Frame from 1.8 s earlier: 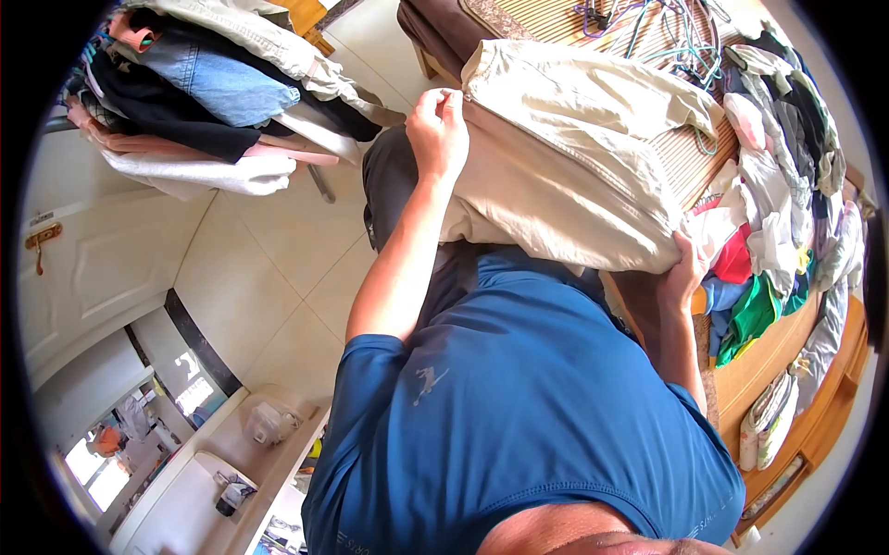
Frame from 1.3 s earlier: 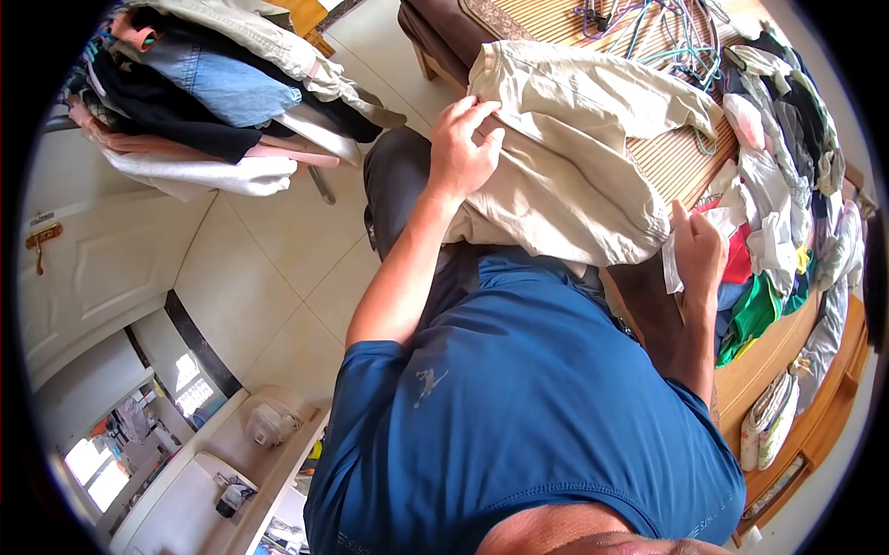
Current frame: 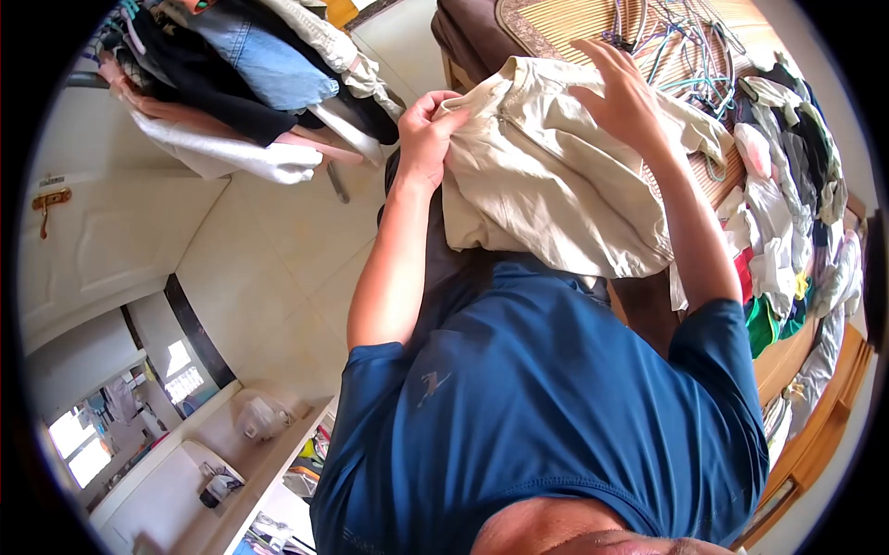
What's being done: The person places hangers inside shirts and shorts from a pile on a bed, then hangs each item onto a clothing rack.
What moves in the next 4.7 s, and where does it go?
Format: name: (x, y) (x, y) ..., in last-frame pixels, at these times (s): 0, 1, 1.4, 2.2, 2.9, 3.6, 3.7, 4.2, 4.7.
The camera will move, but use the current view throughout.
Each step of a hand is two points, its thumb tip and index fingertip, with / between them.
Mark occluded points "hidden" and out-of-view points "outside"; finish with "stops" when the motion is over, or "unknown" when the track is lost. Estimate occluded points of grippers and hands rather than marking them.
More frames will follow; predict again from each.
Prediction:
beige zip-up jacket: (556, 169) (535, 118) (486, 143) (502, 220) (510, 223) (500, 236) (501, 238) (490, 247) (498, 243)
left hand: (466, 109)/(461, 95) (390, 67)/(368, 61) (144, 202)/(123, 203) (404, 166)/(400, 163) (420, 151)/(419, 157) (453, 158)/(423, 137) (458, 158)/(425, 134) (452, 163)/(434, 151) (423, 171)/(425, 162)
right hand: (578, 83)/(578, 40) (688, 18)/(703, 23) (795, 100)/(799, 90) (575, 159)/(588, 155) (570, 157)/(580, 150) (545, 217)/(560, 208) (544, 227)/(557, 219) (535, 261)/(517, 244) (550, 214)/(551, 208)

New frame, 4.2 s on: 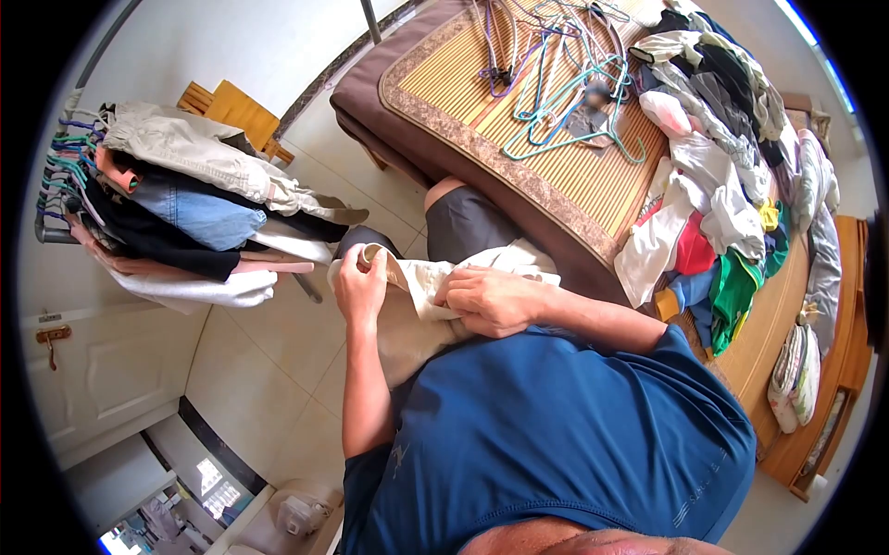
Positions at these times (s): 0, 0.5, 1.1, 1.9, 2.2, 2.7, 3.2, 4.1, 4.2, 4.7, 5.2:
beige zip-up jacket: (431, 316) (437, 311) (448, 283) (451, 275) (455, 272) (455, 276) (454, 280) (455, 278) (457, 279) (456, 278) (451, 275)
wide metallic hanger with black tips: (508, 32) (508, 32) (508, 32) (508, 32) (506, 22) (495, 18) outside (508, 21) (514, 14) outside (502, 38)
left hand: (378, 251)/(363, 244) (358, 266)/(357, 257) (366, 261)/(364, 265) (374, 268)/(370, 261) (378, 270)/(372, 262) (375, 279)/(368, 264) (370, 284)/(371, 270) (372, 287)/(375, 274) (374, 287)/(377, 274) (377, 285)/(377, 274) (365, 265)/(364, 261)
right hand: (468, 318)/(447, 309) (468, 272)/(466, 266) (506, 110)/(512, 105) (516, 58)/(528, 73) (507, 65)/(521, 76) (523, 52)/(531, 59) (531, 56)/(523, 59) (536, 72)/(535, 82) (543, 64)/(533, 70) (557, 50)/(541, 45) (563, 124)/(577, 134)

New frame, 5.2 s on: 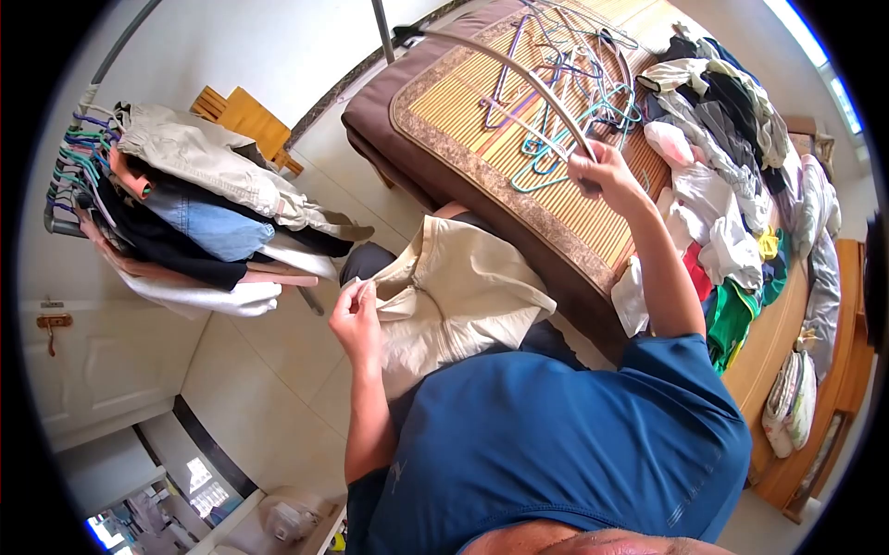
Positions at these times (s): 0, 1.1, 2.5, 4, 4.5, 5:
beige zip-up jacket: (451, 298) (432, 316) (392, 327) (380, 371) (394, 373) (390, 376)
wide metallic hanger with black tips: (511, 69) (437, 250) (418, 273) (381, 301) (379, 322) (378, 315)
left hand: (369, 284)/(368, 280) (360, 268)/(351, 261) (323, 330)/(296, 342) (291, 410)/(286, 391) (316, 389)/(314, 381) (314, 384)/(310, 381)
right hand: (568, 157)/(580, 166) (537, 241)/(542, 220) (495, 295)/(508, 285) (442, 292)/(447, 276) (445, 300)/(449, 285) (444, 298)/(448, 284)

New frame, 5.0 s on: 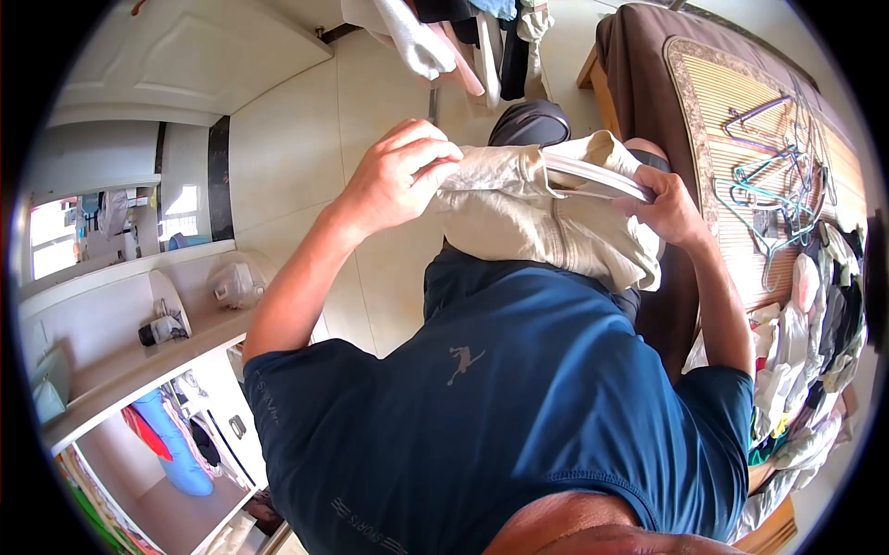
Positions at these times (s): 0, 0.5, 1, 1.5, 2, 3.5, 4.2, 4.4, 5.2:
beige zip-up jacket: (539, 219) (551, 222) (561, 227) (567, 222) (564, 222) (572, 221) (568, 225) (563, 228) (559, 222)
wide metallic hanger with black tips: (553, 162) (537, 172) (529, 173) (521, 166) (523, 164) (522, 163) (518, 171) (516, 173) (510, 162)
left hand: (449, 162)/(451, 155) (482, 160)/(482, 159) (513, 170)/(520, 147) (497, 158)/(497, 151) (486, 157)/(491, 153) (465, 160)/(468, 158) (467, 159)/(468, 154) (467, 159)/(468, 157) (468, 149)/(468, 148)
right hand: (617, 203)/(627, 197) (606, 205)/(612, 192) (599, 201)/(611, 186) (642, 194)/(633, 155) (616, 190)/(610, 174) (643, 187)/(647, 181) (635, 203)/(628, 196) (626, 206)/(620, 198) (631, 210)/(626, 202)

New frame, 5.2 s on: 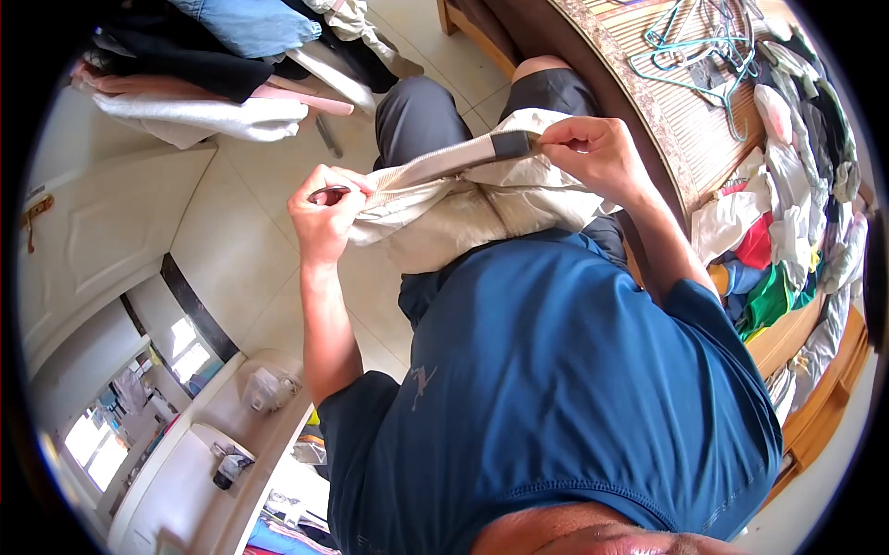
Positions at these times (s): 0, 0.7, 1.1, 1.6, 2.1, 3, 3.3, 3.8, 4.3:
beige zip-up jacket: (483, 208) (479, 208) (476, 206) (461, 183) outside (458, 31) (440, 3) outside (415, 19)
wide metallic hanger with black tips: (403, 176) (402, 178) (400, 175) (317, 47) hidden outside outside outside outside
left hand: (356, 190)/(354, 193) (358, 194)/(354, 201) (364, 186)/(363, 190) (255, 66)/(248, 64) unknown
right hand: (552, 150)/(543, 143) (546, 142)/(542, 132) (533, 147)/(523, 133) (441, 74)/(431, 55) unknown

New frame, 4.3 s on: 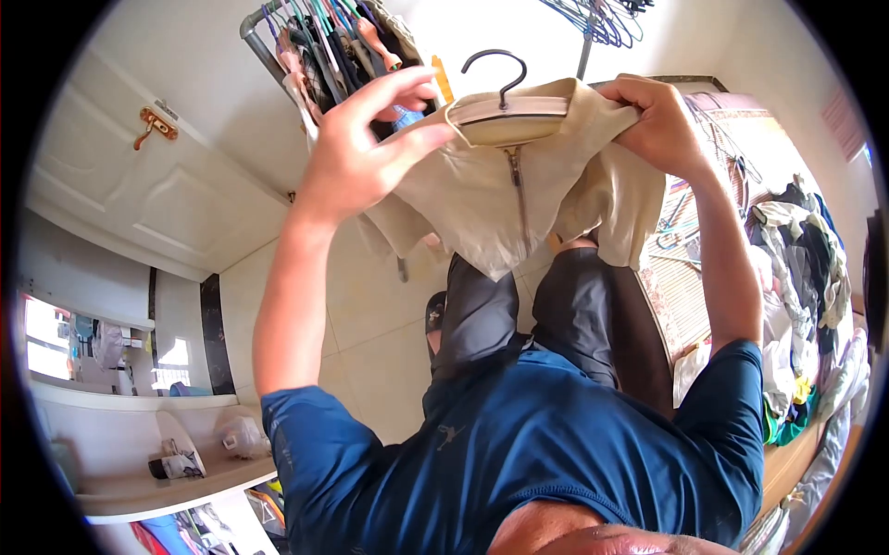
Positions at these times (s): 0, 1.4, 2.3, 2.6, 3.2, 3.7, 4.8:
beige zip-up jacket: (514, 194) (496, 197) (453, 152) (460, 159) (451, 142) (493, 128) (528, 173)
wide metallic hanger with black tips: (507, 108) (480, 95) (434, 18) outside outside outside (560, 50)
left hand: (447, 132)/(434, 76) (500, 39)/(497, 31) outside outside unknown
right hand: (605, 124)/(597, 101) (560, 67)/(550, 52) (583, 138)/(581, 121) (579, 169)/(575, 158) (549, 155)/(538, 164) (577, 135)/(596, 116) (625, 75)/(637, 16)

